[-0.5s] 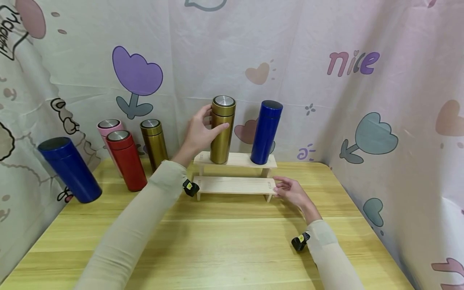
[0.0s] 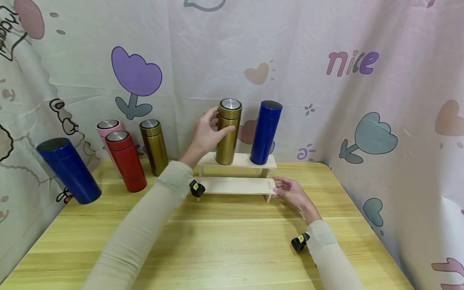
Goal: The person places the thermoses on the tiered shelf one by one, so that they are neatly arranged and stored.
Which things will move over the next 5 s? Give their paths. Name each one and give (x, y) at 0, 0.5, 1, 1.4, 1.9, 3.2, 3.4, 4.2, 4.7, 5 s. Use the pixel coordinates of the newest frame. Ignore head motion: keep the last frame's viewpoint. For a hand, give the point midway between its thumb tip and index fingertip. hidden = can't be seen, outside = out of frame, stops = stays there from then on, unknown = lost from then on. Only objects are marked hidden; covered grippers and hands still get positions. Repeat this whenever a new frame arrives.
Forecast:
left hand: (223, 115) (229, 115) (230, 114) (228, 114) (228, 115) (209, 140) (197, 150) (150, 173) (131, 176) (119, 177)

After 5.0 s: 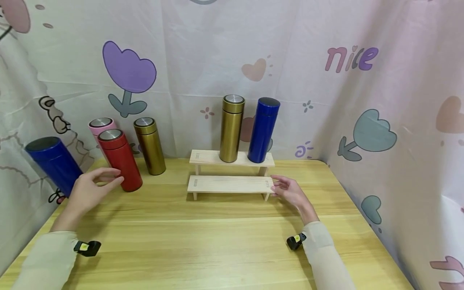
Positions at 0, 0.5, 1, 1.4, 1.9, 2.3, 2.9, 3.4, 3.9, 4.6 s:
left hand: (113, 177) (105, 170) (106, 157) (109, 151) (109, 149) (111, 150) (110, 151) (108, 153) (110, 152) (115, 148)

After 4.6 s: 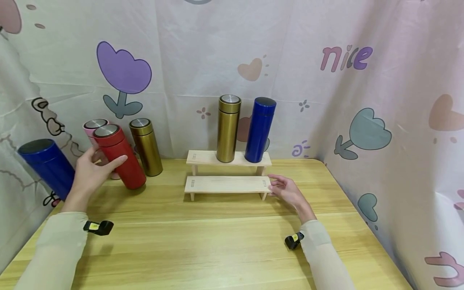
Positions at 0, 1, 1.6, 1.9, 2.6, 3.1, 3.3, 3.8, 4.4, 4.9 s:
red thermos: (120, 157) (133, 149) (137, 148) (141, 146) (150, 138) (156, 133) (156, 131) (163, 128) (173, 126) (183, 127)
left hand: (110, 150) (122, 141) (127, 140) (130, 138) (140, 128) (147, 124) (148, 122) (154, 118) (165, 117) (177, 117)

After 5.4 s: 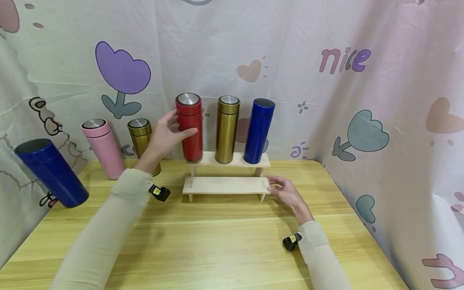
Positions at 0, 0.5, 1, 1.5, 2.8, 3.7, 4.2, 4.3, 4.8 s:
left hand: (184, 118) (188, 118) (188, 118) (188, 119) (187, 121) (186, 121) (175, 126) (169, 126) (152, 136)

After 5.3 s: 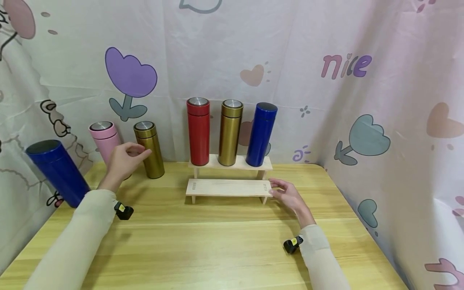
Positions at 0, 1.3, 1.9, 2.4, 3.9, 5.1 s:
gold thermos: (150, 149) (150, 149) (150, 148) (151, 149) (188, 146) (236, 160)
left hand: (140, 150) (147, 154) (147, 154) (147, 154) (187, 160) (234, 170)

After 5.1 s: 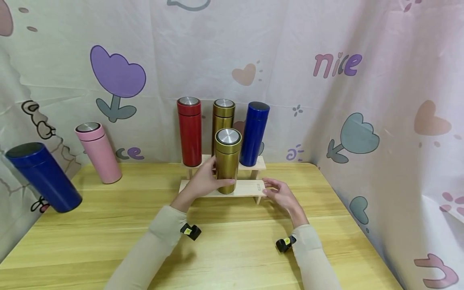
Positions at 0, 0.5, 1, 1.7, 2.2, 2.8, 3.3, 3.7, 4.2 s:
gold thermos: (227, 161) (236, 160) (242, 161) (248, 162) stops
left hand: (227, 171) (234, 169) (240, 169) (245, 170) stops

